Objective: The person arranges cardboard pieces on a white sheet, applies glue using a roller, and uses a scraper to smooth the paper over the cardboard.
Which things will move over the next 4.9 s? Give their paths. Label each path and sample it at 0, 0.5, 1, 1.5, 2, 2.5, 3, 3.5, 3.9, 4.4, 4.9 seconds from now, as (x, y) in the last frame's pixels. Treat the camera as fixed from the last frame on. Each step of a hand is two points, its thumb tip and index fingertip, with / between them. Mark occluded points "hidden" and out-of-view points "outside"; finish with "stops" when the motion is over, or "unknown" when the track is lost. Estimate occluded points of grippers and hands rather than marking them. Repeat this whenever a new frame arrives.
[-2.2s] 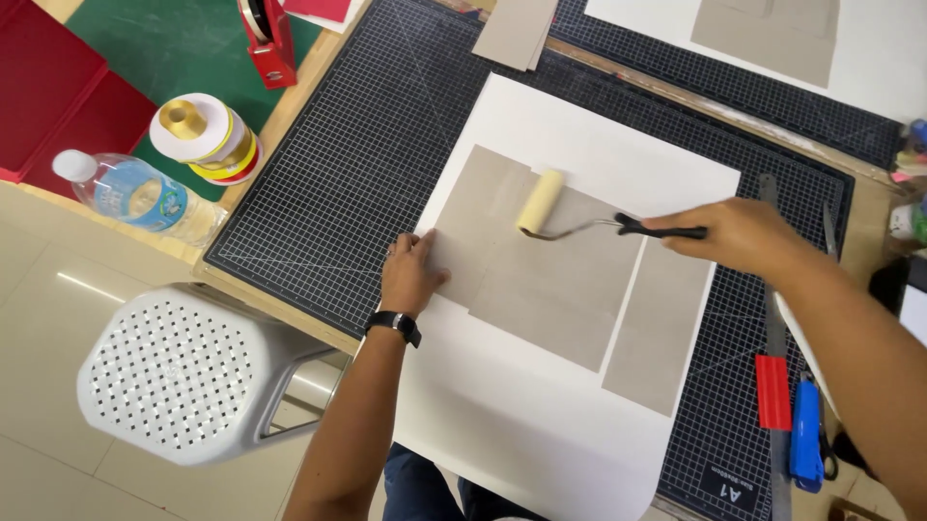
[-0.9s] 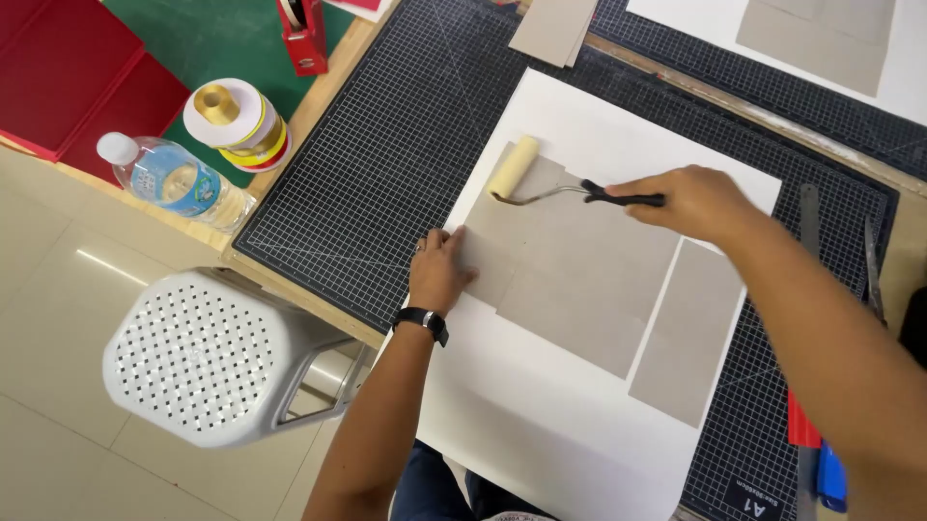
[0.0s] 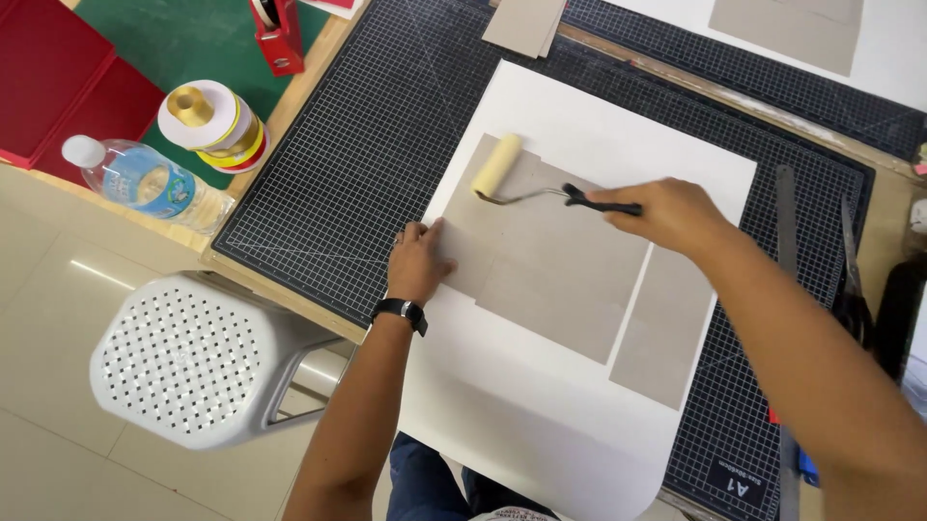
glue roller with cream head and black handle: (545, 191) (605, 271) (472, 274) (433, 262) (441, 222) (446, 208) (461, 163) (421, 286) (418, 298) (409, 297) (401, 272)
left hand: (450, 268)/(438, 225) (443, 272)/(439, 244) (423, 299)/(432, 274) (422, 318)/(432, 280) (420, 322)/(432, 285) (415, 322)/(430, 287) (415, 322)/(430, 287) (391, 321)/(415, 312) (391, 323)/(410, 316) (397, 324)/(413, 316) (403, 323)/(414, 315)
right hand: (615, 223)/(601, 204) (680, 327)/(668, 294) (473, 339)/(489, 311) (420, 320)/(443, 304) (423, 278)/(445, 269) (431, 257)/(453, 249) (450, 219)/(468, 210) (400, 356)/(430, 333) (394, 374)/(425, 349) (389, 365)/(417, 345) (385, 341)/(407, 328)

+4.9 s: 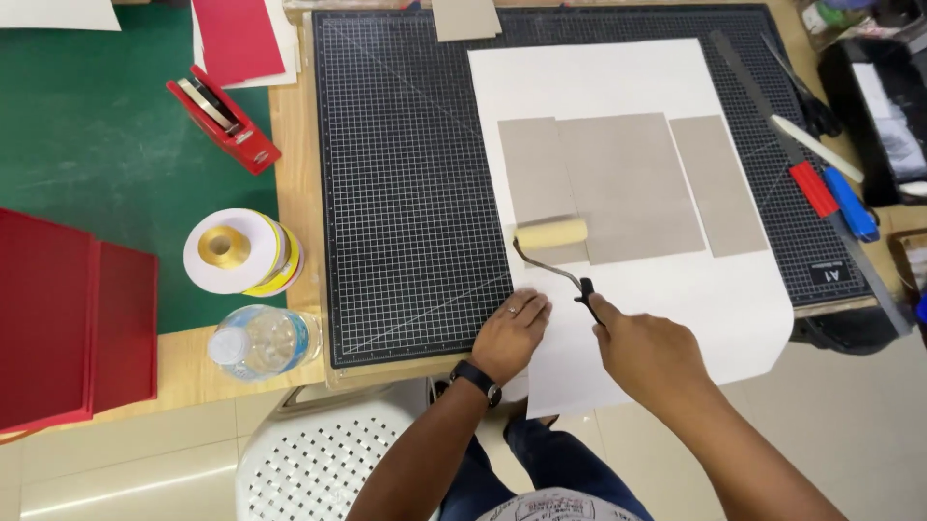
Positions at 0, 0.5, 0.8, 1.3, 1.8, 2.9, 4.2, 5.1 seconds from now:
glue roller with cream head and black handle: (566, 274) (535, 165) (555, 253) (611, 283) (657, 277) (607, 237) (678, 231) (736, 228)
left hand: (547, 323)/(551, 310) (549, 324)/(552, 312) (549, 326)/(551, 315) (550, 333)/(548, 313) (549, 331)/(543, 311) (553, 330)/(535, 304) (548, 328)/(532, 302) (543, 330)/(528, 303)
right hand: (608, 332)/(600, 314) (556, 207)/(554, 199) (583, 303)/(579, 283) (647, 335)/(640, 305) (725, 339)/(706, 301) (678, 225)/(649, 223) (753, 220)/(719, 218) (817, 224)/(779, 217)

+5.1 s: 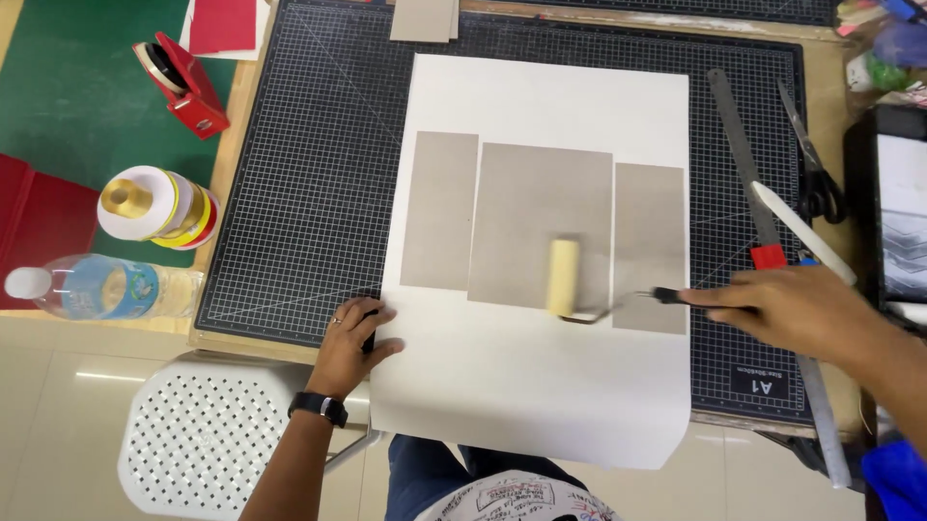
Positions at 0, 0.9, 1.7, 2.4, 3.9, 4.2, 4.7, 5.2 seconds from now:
glue roller with cream head and black handle: (630, 295) (633, 307) (587, 237) (627, 231) (612, 176) (566, 202) (520, 165) (449, 255)
left hand: (399, 347)/(392, 316) (468, 355)/(470, 333) (482, 365)/(487, 333) (483, 368)/(488, 336) (479, 368)/(485, 334) (479, 368)/(484, 334) (431, 314)/(406, 278) (423, 307)/(398, 264)
right hand: (718, 314)/(678, 295) (675, 394)/(674, 349) (599, 288)/(607, 267) (677, 265)/(672, 244) (694, 176)/(666, 161) (635, 201)/(613, 189) (561, 222)/(554, 191) (457, 321)/(472, 291)

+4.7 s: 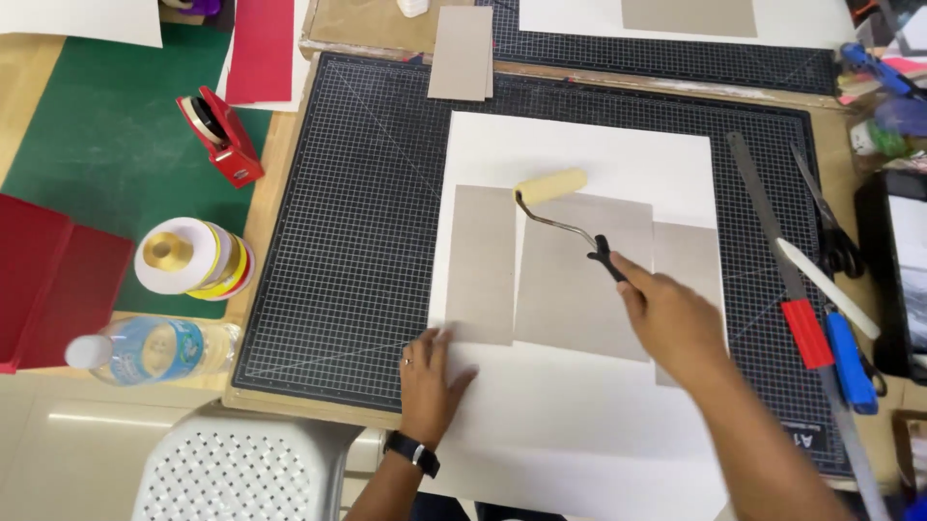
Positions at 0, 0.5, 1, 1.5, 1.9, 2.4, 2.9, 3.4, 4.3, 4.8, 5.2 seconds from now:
glue roller with cream head and black handle: (579, 232) (483, 315) (489, 301) (430, 227) (436, 223) (661, 395) (707, 299) (730, 281) (748, 338) (741, 332) (802, 470)
left hand: (477, 370)/(453, 333) (470, 364)/(443, 319) (459, 341)/(443, 309) (455, 356)/(443, 316) (456, 353)/(445, 313) (481, 376)/(498, 362) (595, 432)/(608, 414) (611, 424)/(619, 403) (650, 399)/(648, 384) (652, 394)/(648, 381) (652, 392)/(648, 375)
right hand: (624, 289)/(613, 257) (520, 384)/(529, 352) (540, 387)/(549, 347) (471, 279)/(478, 259) (472, 277)/(481, 258) (690, 478)/(702, 441) (710, 351)/(708, 327) (726, 335)/(727, 310) (735, 405)/(735, 375) (723, 402)/(725, 369) outside/(808, 517)

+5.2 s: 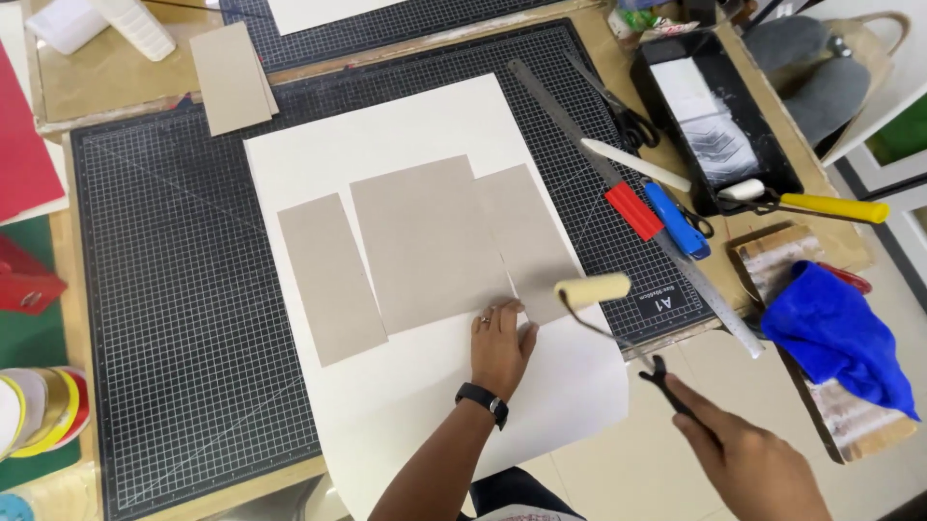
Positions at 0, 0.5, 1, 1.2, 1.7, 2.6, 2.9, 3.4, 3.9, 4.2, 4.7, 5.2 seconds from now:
glue roller with cream head and black handle: (626, 344) (613, 340) (596, 358) (592, 345) (724, 270) (726, 167) (684, 152) hidden hidden hidden hidden hidden
narrow grey cardboard strip: (332, 278) (332, 278) (332, 278) (332, 278) (332, 278) (332, 279) (331, 281) (334, 284) (305, 289) (290, 289) (312, 276) (328, 280)
narrow grey cardboard strip: (530, 242) (529, 237) (534, 237) (534, 237) (541, 241) (552, 257) stops
left hand: (529, 324)/(521, 311) (526, 323)/(528, 300) (495, 348)/(506, 333) (490, 336)/(500, 318) (501, 182)/(489, 161) (324, 283)/(290, 262) (320, 313)/(282, 290) (313, 317)/(271, 292) (248, 306)/(234, 309) (230, 313)/(235, 309) (242, 320)/(248, 311) (265, 313)/(266, 296)
right hand: (680, 426)/(674, 375) (667, 426)/(660, 376) (640, 426)/(630, 380) (638, 417)/(631, 374) (767, 355)/(769, 312) (683, 242)/(682, 213) (375, 291)/(373, 276) (347, 270)/(364, 269) (307, 278)/(310, 283) (271, 287)/(273, 277) (277, 287)/(297, 263) (278, 314)/(318, 264)

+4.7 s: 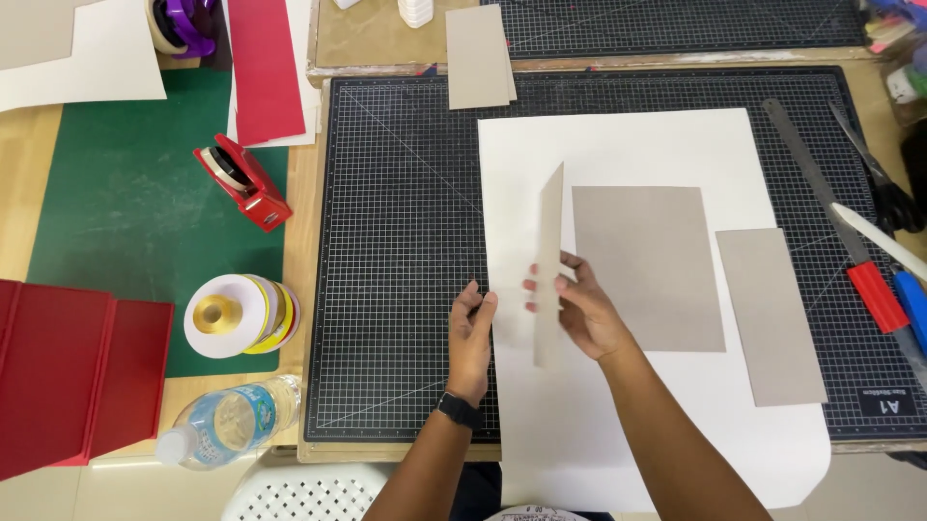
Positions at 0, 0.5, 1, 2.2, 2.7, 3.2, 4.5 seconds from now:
narrow grey cardboard strip: (547, 268) (528, 270) (526, 269) (525, 269) (525, 268) (525, 271) (530, 277)
left hand: (495, 294)/(475, 283) (480, 287)/(485, 272) (481, 290)/(492, 274) (481, 293)/(493, 273) (483, 293)/(493, 273) (484, 291)/(493, 272) (563, 242)/(555, 205)
right hand: (549, 276)/(550, 253) (492, 292)/(537, 255) (492, 288)/(536, 255) (488, 283)/(535, 254) (491, 285)/(534, 254) (490, 287)/(534, 253) (562, 372)/(557, 346)

